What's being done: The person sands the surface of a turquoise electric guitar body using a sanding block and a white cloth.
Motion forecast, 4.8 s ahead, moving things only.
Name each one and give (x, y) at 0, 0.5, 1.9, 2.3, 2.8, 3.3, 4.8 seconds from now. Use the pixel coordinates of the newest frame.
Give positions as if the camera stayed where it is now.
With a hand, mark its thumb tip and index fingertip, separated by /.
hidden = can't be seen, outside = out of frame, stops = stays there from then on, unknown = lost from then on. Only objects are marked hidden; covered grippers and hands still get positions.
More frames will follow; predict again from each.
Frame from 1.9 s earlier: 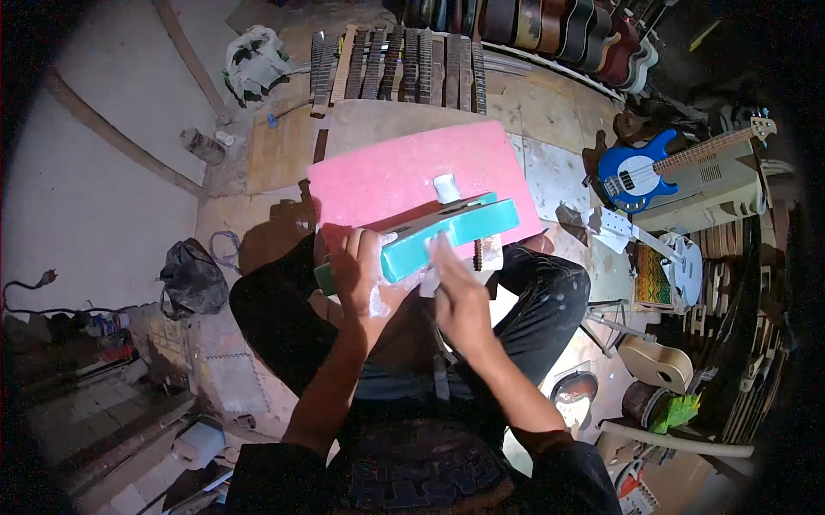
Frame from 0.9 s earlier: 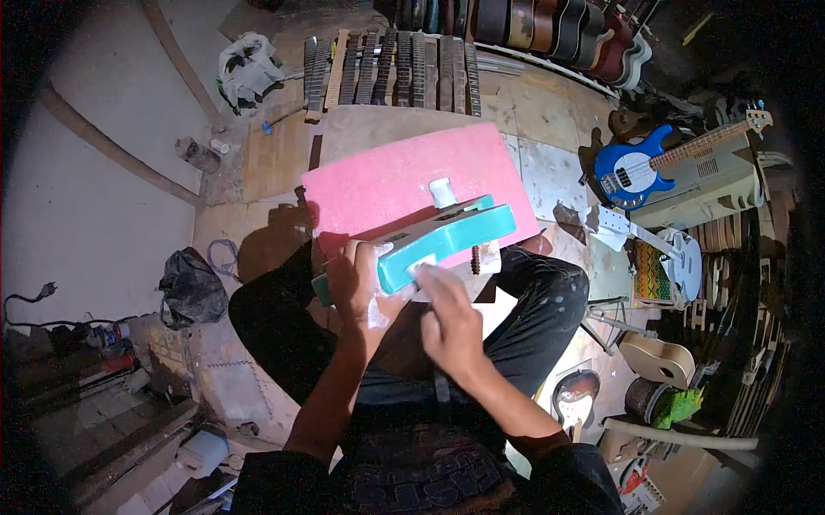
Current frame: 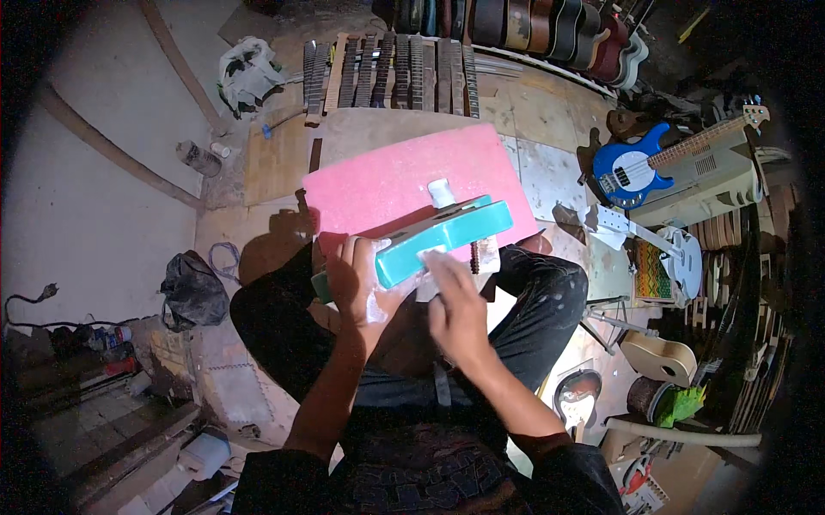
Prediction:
folded white sandpaper sheet: (429, 263) (421, 270) (436, 240) (441, 241) (435, 222) (437, 233) (487, 208)
left hand: (410, 270)/(383, 245) (408, 272)/(381, 247) (415, 263)/(379, 236) (415, 256)/(378, 229) (415, 263)/(375, 230) (413, 251)/(376, 225) (416, 259)/(378, 232)
right hand: (439, 301)/(425, 258) (438, 306)/(420, 266) (446, 281)/(438, 239) (447, 279)/(439, 239) (456, 264)/(438, 223) (461, 261)/(445, 221) (497, 256)/(490, 211)

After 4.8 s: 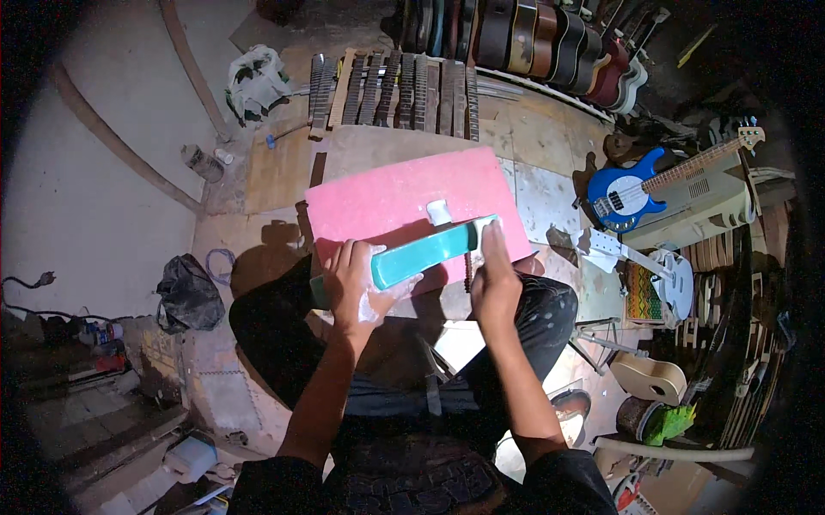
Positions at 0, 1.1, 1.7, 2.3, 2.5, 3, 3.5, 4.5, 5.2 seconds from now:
folded white sandpaper sheet: (483, 230) (490, 241) (471, 237) (424, 266) (383, 276) (385, 258) (395, 274) (391, 266) (383, 274)
left hand: (414, 277)/(378, 249) (407, 272)/(373, 242) (407, 274)/(373, 247) (404, 280)/(376, 253) (393, 274)/(372, 254) (385, 266)/(371, 253) (384, 265)/(374, 254) (401, 271)/(374, 247) (405, 273)/(377, 250)
right hand: (491, 276)/(486, 233) (501, 276)/(495, 234) (486, 274)/(475, 235) (432, 300)/(417, 255) (406, 315)/(381, 272) (405, 303)/(386, 252) (401, 316)/(386, 266) (417, 302)/(398, 257) (412, 307)/(389, 265)

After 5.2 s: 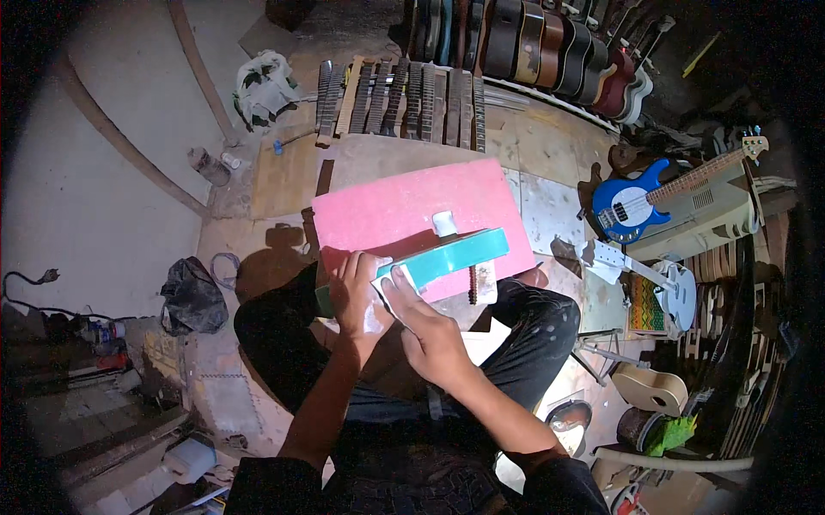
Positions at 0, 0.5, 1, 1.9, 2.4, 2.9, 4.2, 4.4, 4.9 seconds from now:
folded white sandpaper sheet: (389, 285) (436, 258) (405, 279) (473, 255) (448, 261) (487, 249) (498, 293) (512, 285) (511, 288)
left hand: (411, 284)/(384, 261) (416, 285)/(387, 258) (414, 285)/(384, 259) (421, 287)/(386, 260) (420, 285)/(385, 257) (420, 283)/(384, 258) (430, 311)/(398, 286) stops
right hand: (418, 318)/(396, 276) (444, 298)/(429, 255) (431, 314)/(410, 267) (486, 290)/(474, 248) (470, 299)/(458, 256) (493, 286)/(491, 251) (490, 281)/(504, 281) (496, 276)/(512, 281) (490, 279)/(503, 286)

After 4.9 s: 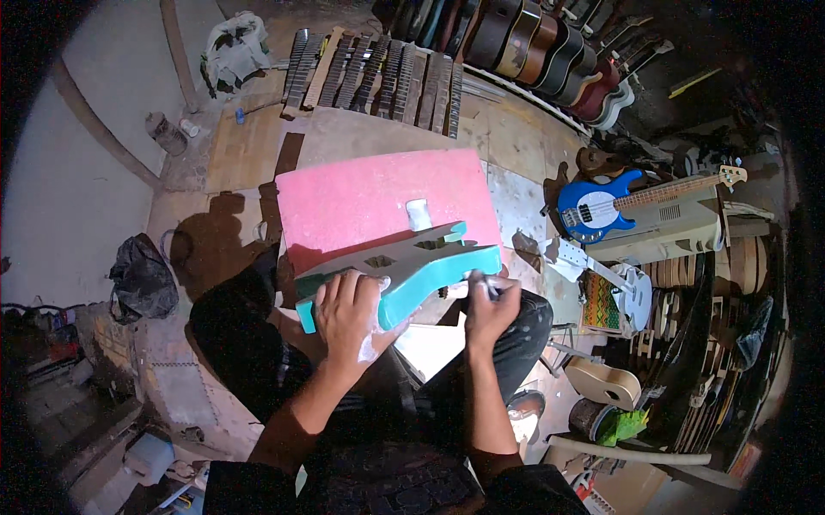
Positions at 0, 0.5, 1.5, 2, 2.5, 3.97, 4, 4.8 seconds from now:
folded white sandpaper sheet: (489, 287) (460, 296) (473, 288) (470, 291) (490, 268) (481, 267) (480, 267) (456, 272)
right hand: (468, 276)/(481, 285) (453, 283)/(470, 290) (462, 281)/(477, 284) (468, 277)/(483, 283) (479, 275)/(493, 272) (476, 267)/(490, 265) (469, 269)/(484, 267) (454, 274)/(471, 268)

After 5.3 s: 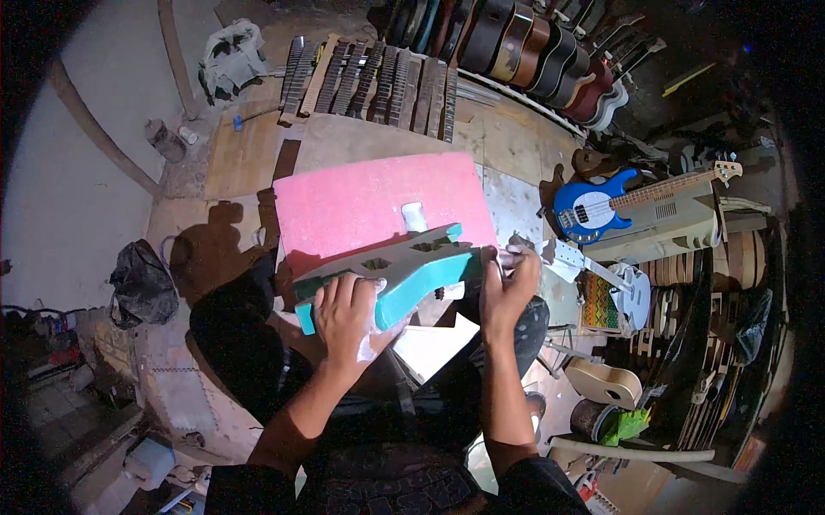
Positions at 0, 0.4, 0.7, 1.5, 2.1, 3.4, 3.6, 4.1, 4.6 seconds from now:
turquoise electric guitar body: (404, 268) (403, 272) (404, 273) (407, 268) (414, 262) (398, 235) (398, 237) (404, 242) (405, 247)
folded white sandpaper sheet: (504, 261) (432, 327) (449, 329) (468, 300) (372, 348) (429, 331) (438, 340) (461, 331) (452, 289)
left hand: (408, 312)/(376, 286) (409, 320)/(381, 296) (410, 328)/(383, 304) (408, 317)/(376, 293) (386, 291)/(357, 258) (375, 259)/(342, 218) (375, 263)/(343, 226) (384, 268)/(352, 237) (391, 274)/(357, 242)
right hand: (487, 266)/(503, 263) (429, 334)/(441, 323) (444, 327)/(456, 321) (466, 303)/(476, 295) (378, 350)/(390, 340) (422, 324)/(423, 306) (431, 321)/(432, 305) (473, 319)/(451, 297) (449, 302)/(444, 274)

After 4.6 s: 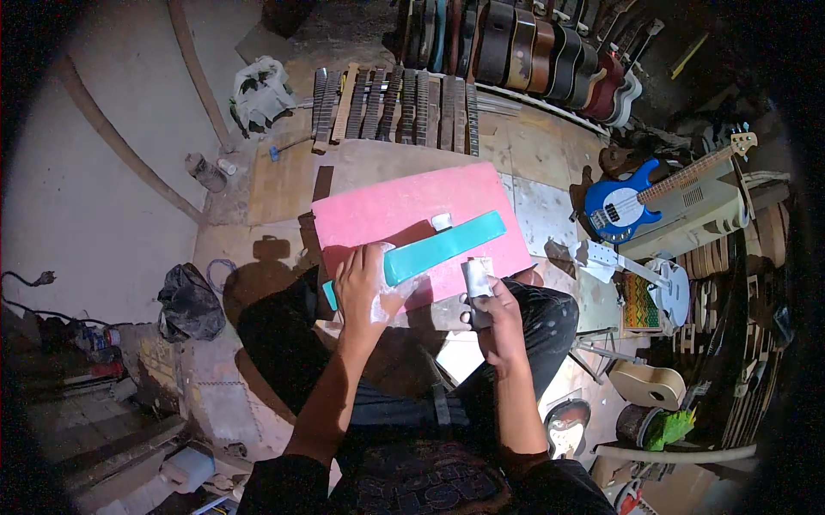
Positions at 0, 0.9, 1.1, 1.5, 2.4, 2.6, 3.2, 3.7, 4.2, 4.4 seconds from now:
turquoise electric guitar body: (431, 251) (431, 257) (432, 258) (432, 260) (433, 260) (428, 262) (425, 260) (437, 256) (428, 274) (431, 278)
folded white sandpaper sheet: (478, 288) (448, 245) (451, 262) (448, 250) (444, 266) (441, 248) (436, 257) (423, 266) (421, 292) (439, 293)
left hand: (420, 277)/(387, 249) (425, 283)/(392, 258) (425, 285)/(392, 259) (424, 284)/(391, 260) (423, 289)/(391, 264) (422, 286)/(392, 264) (415, 280)/(390, 261) (413, 285)/(389, 267) (420, 315)/(392, 272) (426, 325)/(397, 284)
right hand: (476, 300)/(470, 275) (460, 279)/(445, 249) (461, 289)/(445, 259) (462, 285)/(446, 255) (447, 299)/(441, 263) (444, 291)/(438, 254) (437, 297)/(426, 259) (432, 304)/(414, 268) (447, 316)/(421, 291) (460, 311)/(434, 288)

